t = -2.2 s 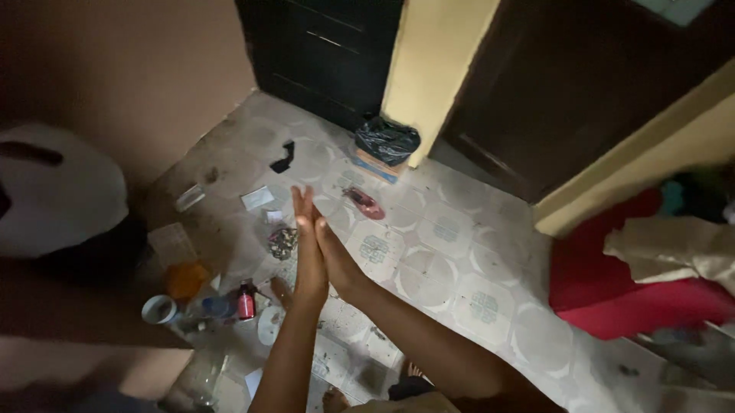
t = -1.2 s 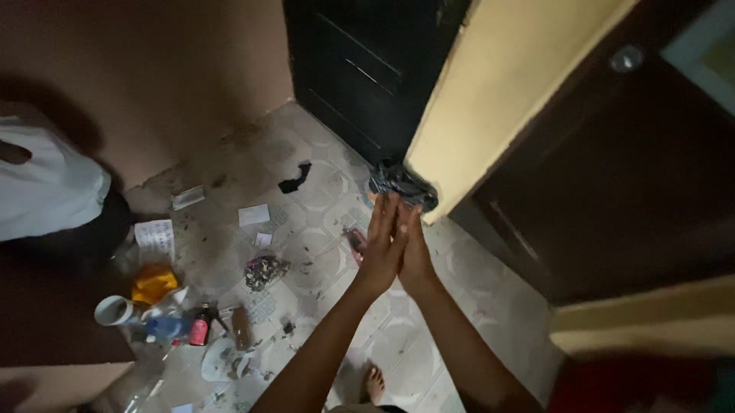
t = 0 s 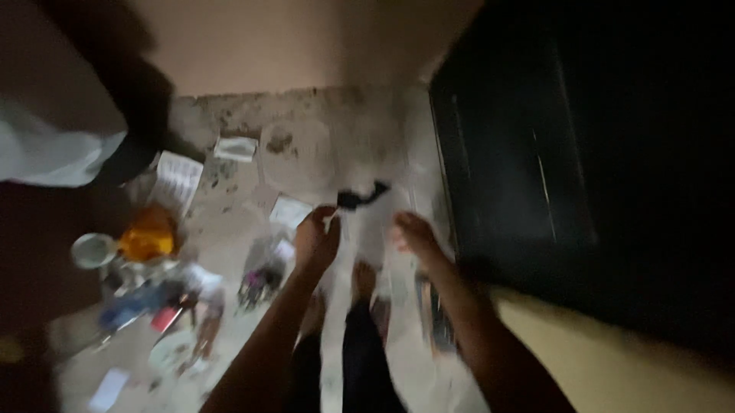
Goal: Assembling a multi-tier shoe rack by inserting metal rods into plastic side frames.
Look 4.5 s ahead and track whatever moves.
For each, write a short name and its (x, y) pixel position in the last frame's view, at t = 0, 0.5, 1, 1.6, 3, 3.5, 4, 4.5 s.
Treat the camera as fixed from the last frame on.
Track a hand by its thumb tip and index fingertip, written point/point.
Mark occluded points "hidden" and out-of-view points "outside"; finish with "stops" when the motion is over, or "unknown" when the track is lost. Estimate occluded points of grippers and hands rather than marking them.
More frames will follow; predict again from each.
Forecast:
black sock: (363, 198) (363, 198) (368, 202) (343, 184) (62, 154) (52, 286) outside hidden
left hand: (337, 216)/(332, 206) (344, 200)/(341, 195) (347, 217)/(342, 211) (321, 191)/(323, 193) outside outside outside unknown
right hand: (396, 217)/(395, 215) (389, 212)/(393, 211) (376, 212)/(380, 209) (350, 149)/(345, 150) (167, 79)/(168, 70) (122, 234)/(162, 220) (146, 346)/(30, 396) (215, 321)/(213, 312)

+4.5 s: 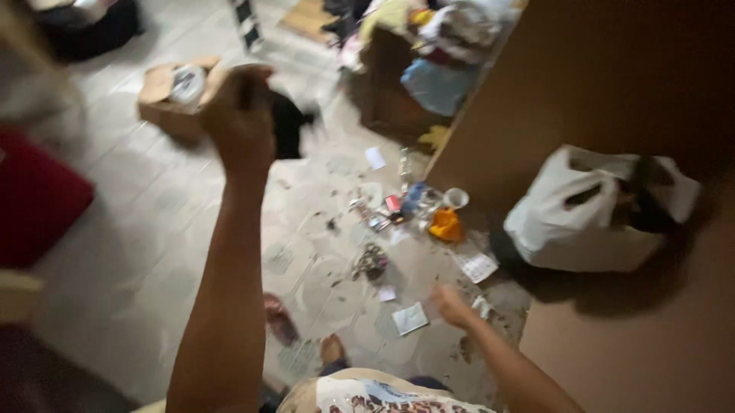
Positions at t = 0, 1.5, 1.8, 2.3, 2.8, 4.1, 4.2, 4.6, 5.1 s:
black sock: (287, 120) (306, 160) (257, 142) (175, 101) (83, 31) outside outside outside outside
left hand: (271, 83)/(277, 81) (230, 80)/(223, 84) (144, 78)/(143, 89) (48, 79)/(51, 89) (65, 51)/(95, 65) outside outside outside outside
right hand: (426, 290)/(429, 289) (341, 191)/(350, 206) (333, 170)/(340, 184) (273, 93)/(270, 106) (90, 44)/(97, 58) outside outside outside outside

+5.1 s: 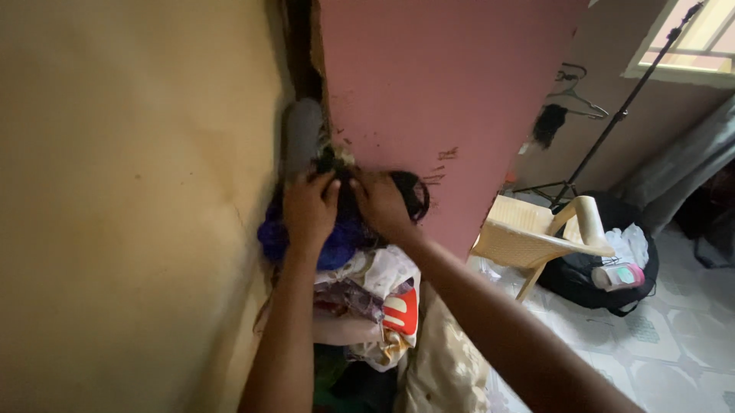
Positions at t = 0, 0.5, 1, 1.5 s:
black sock: (343, 192) (326, 185) hidden hidden
left hand: (336, 177)/(327, 166) (333, 193)/(326, 180) (653, 377)/(645, 336) outside
right hand: (352, 178)/(349, 163) (403, 201)/(393, 195) (718, 379)/(653, 330) outside

